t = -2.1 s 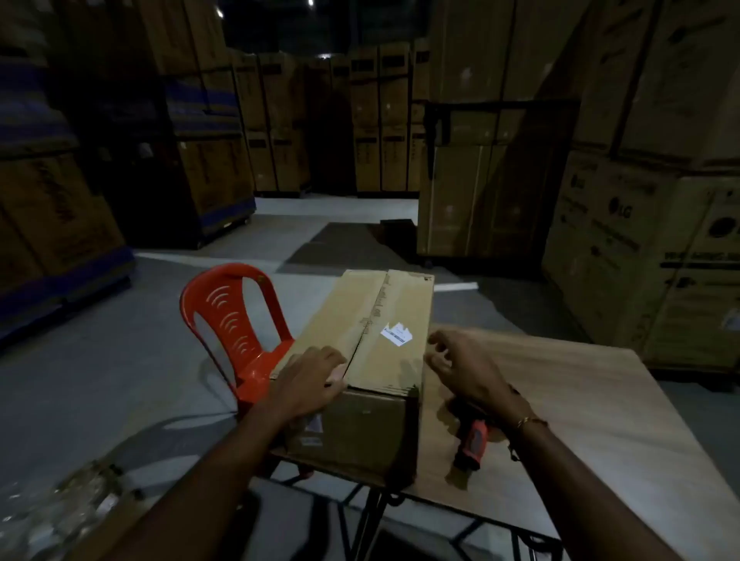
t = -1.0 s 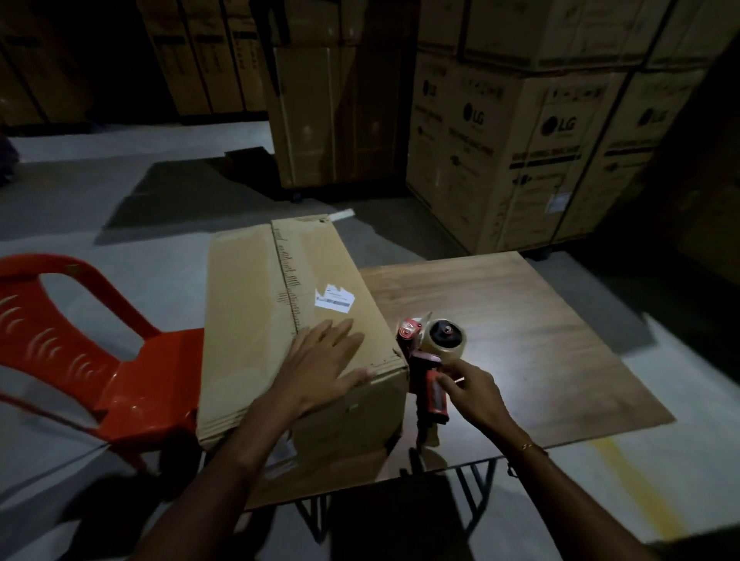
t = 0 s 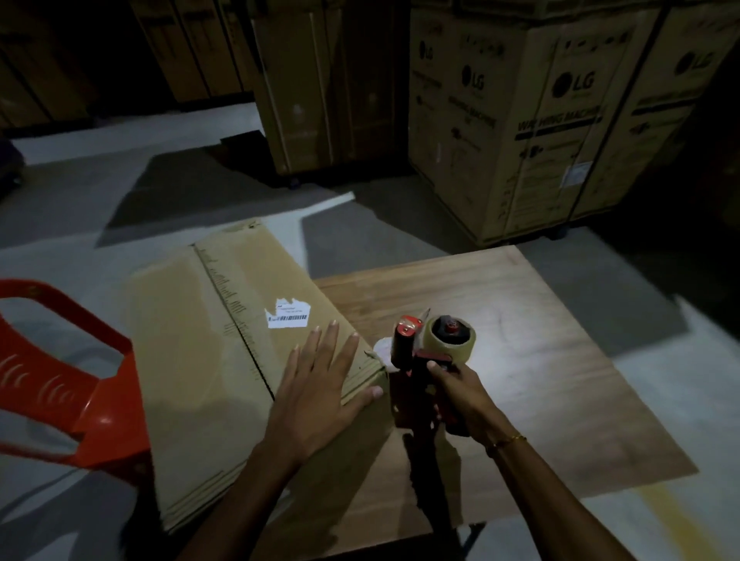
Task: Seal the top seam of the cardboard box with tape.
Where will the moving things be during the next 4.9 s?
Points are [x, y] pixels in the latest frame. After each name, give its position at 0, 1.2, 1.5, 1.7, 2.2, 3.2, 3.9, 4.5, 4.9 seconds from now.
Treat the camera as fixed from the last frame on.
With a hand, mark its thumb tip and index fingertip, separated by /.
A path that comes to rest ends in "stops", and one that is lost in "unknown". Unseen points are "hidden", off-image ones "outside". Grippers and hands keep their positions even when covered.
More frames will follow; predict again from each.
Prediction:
cardboard box with white label: [252, 370] [265, 351] [265, 351] [263, 343] [282, 347] [336, 376] [316, 360] [233, 362] [233, 362]
red and black tape dispenser: [434, 356] [351, 254] [263, 238] [221, 237] [236, 240] [268, 258] [263, 234] [236, 220] [209, 211]
left hand: [376, 386]/[354, 328] [309, 259]/[309, 245] [193, 238]/[202, 240] [160, 260]/[151, 250] [175, 272]/[159, 262] [225, 331]/[227, 299] [239, 321]/[249, 309] [202, 252]/[230, 257] [197, 253]/[258, 306]
right hand: [429, 363]/[427, 365] [351, 295]/[367, 272] [286, 265]/[289, 277] [264, 244]/[256, 278] [269, 245]/[266, 271] [288, 277]/[303, 282] [289, 258]/[300, 267] [276, 244]/[277, 254] [256, 241]/[274, 235]

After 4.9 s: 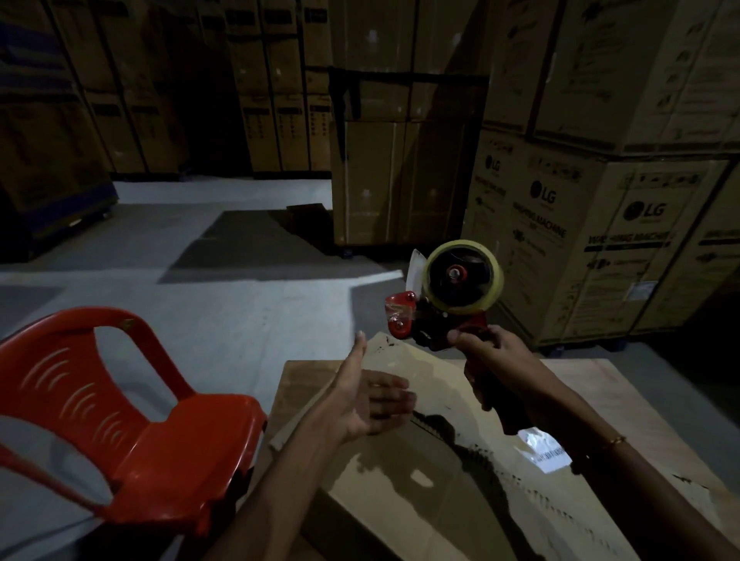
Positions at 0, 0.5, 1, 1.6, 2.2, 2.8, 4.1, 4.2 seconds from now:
red and black tape dispenser: [449, 310] [423, 330] [417, 371] [425, 378] [423, 381] [424, 382] [414, 375] [432, 387]
left hand: [367, 332]/[410, 394] [351, 368]/[364, 366] [330, 359]/[328, 374] [329, 359]/[330, 375] [333, 365]/[332, 380] [335, 371]/[338, 382] [347, 382]/[342, 389] [348, 372]/[344, 382]
right hand: [449, 336]/[451, 329] [429, 367]/[447, 346] [423, 408]/[446, 384] [430, 417]/[451, 396] [432, 421]/[453, 397] [430, 423]/[454, 397] [432, 418]/[456, 379] [454, 431]/[473, 388]

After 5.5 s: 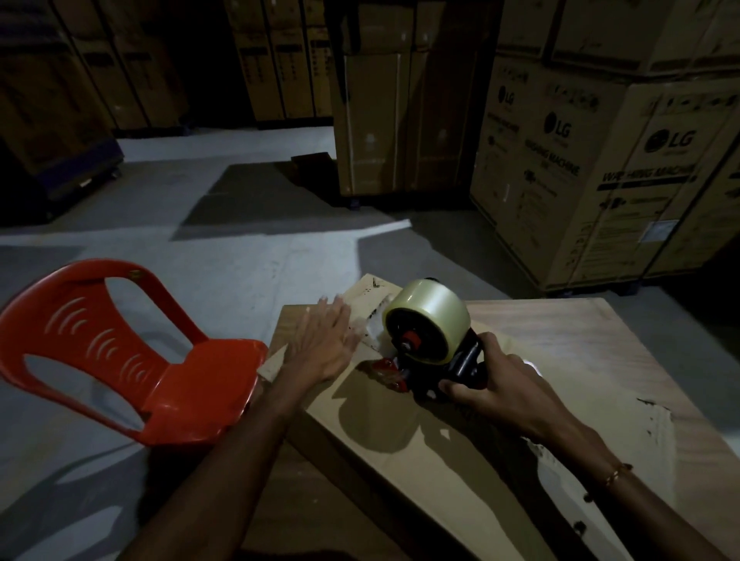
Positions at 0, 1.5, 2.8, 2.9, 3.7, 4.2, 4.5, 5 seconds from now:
cardboard box with white label: [468, 422] [445, 406] [448, 409] [448, 411] [452, 418] [447, 414] [447, 419] [448, 425]
red and black tape dispenser: [428, 344] [392, 304] [438, 332] [428, 327] [489, 368] [480, 367] [485, 372] [524, 394]
left hand: [356, 329]/[347, 297] [360, 328]/[347, 292] [386, 320]/[352, 290] [386, 323]/[351, 291] [391, 323]/[357, 296] [418, 376]/[396, 328] [427, 376]/[396, 331] [443, 374]/[397, 328]
right hand: [441, 382]/[467, 345] [405, 347]/[432, 306] [445, 377]/[475, 346] [443, 374]/[471, 339] [497, 419]/[526, 376] [491, 420]/[524, 379] [504, 430]/[535, 382] [545, 458]/[570, 403]

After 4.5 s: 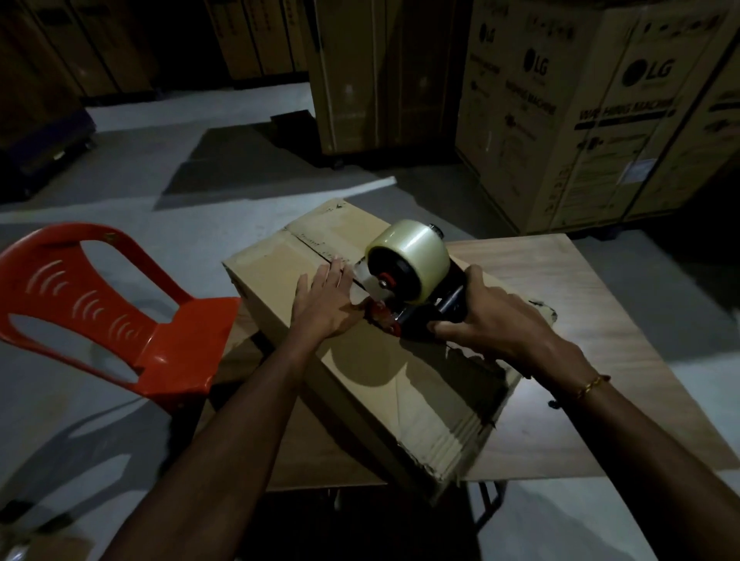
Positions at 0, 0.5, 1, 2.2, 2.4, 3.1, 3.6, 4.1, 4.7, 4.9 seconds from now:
cardboard box with white label: [384, 330] [382, 333] [377, 339] [375, 354] [376, 366] [385, 368] stops
red and black tape dispenser: [410, 282] [443, 298] [458, 303] [507, 334] [506, 335] [516, 306] [511, 322] [508, 335] [511, 339] [500, 334]
left hand: [373, 299]/[347, 262] [382, 292]/[347, 259] [400, 322]/[391, 283] [416, 329]/[406, 295] [444, 366]/[447, 341] [399, 318]/[391, 286] [389, 318]/[395, 289] [433, 350]/[437, 320] [433, 346]/[408, 295] [433, 342]/[407, 296]
right hand: [425, 329]/[457, 289] [457, 348]/[484, 303] [464, 354]/[494, 316] [521, 395]/[551, 347] [518, 395]/[548, 343] [530, 366]/[560, 336] [527, 383]/[559, 343] [526, 394]/[552, 342] [524, 399]/[555, 350] [520, 393]/[550, 340]

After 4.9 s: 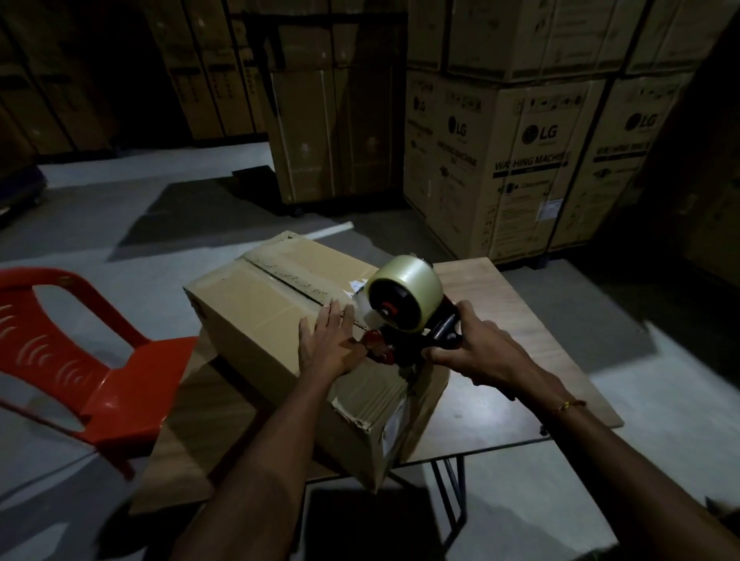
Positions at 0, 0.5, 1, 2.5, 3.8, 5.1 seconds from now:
red and black tape dispenser: [407, 312] [454, 339] [459, 343] [449, 344] [434, 349] [462, 386]
left hand: [367, 335]/[346, 301] [377, 325]/[344, 300] [411, 382]/[419, 341] [407, 382]/[412, 361] [417, 296]/[403, 295] [427, 343]/[412, 318]
right hand: [422, 353]/[444, 315] [466, 387]/[492, 351] [466, 391]/[493, 360] [465, 396]/[497, 365] [448, 396]/[475, 360] [468, 433]/[505, 400]

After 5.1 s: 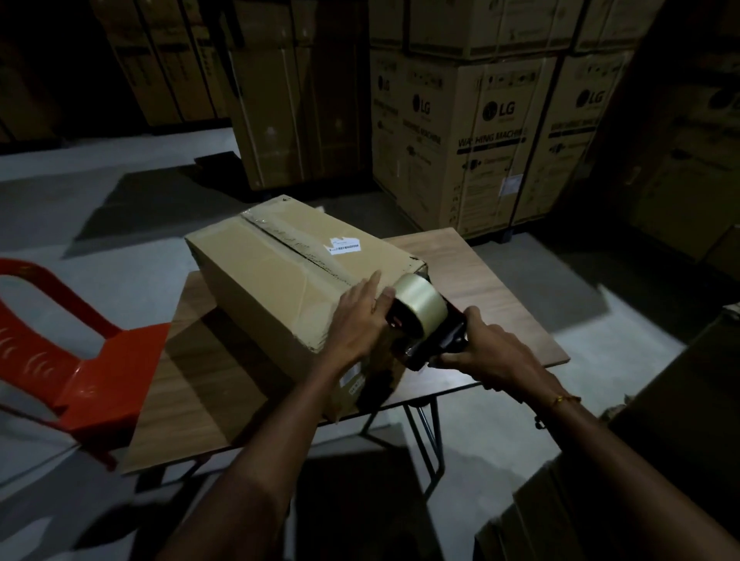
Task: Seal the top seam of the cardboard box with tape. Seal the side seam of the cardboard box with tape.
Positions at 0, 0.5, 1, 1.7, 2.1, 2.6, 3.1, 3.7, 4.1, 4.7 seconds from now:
cardboard box with white label: [306, 291] [301, 281] [299, 259] [306, 261] stops
left hand: [393, 286]/[379, 269] [349, 306]/[324, 280] [330, 273]/[316, 264] [332, 277]/[324, 264] [331, 286]/[328, 276] [313, 269]/[309, 263] [311, 264]/[306, 260] [297, 242]/[297, 238] [281, 216]/[282, 213] [270, 191]/[265, 186]
right hand: [432, 360]/[462, 331] [436, 355]/[459, 325] [437, 338]/[449, 303] [436, 342]/[445, 319] [371, 275]/[373, 267] [323, 268]/[324, 265] [310, 246]/[311, 243] [301, 244]/[310, 231] [287, 224]/[296, 213] [272, 203]/[278, 190]

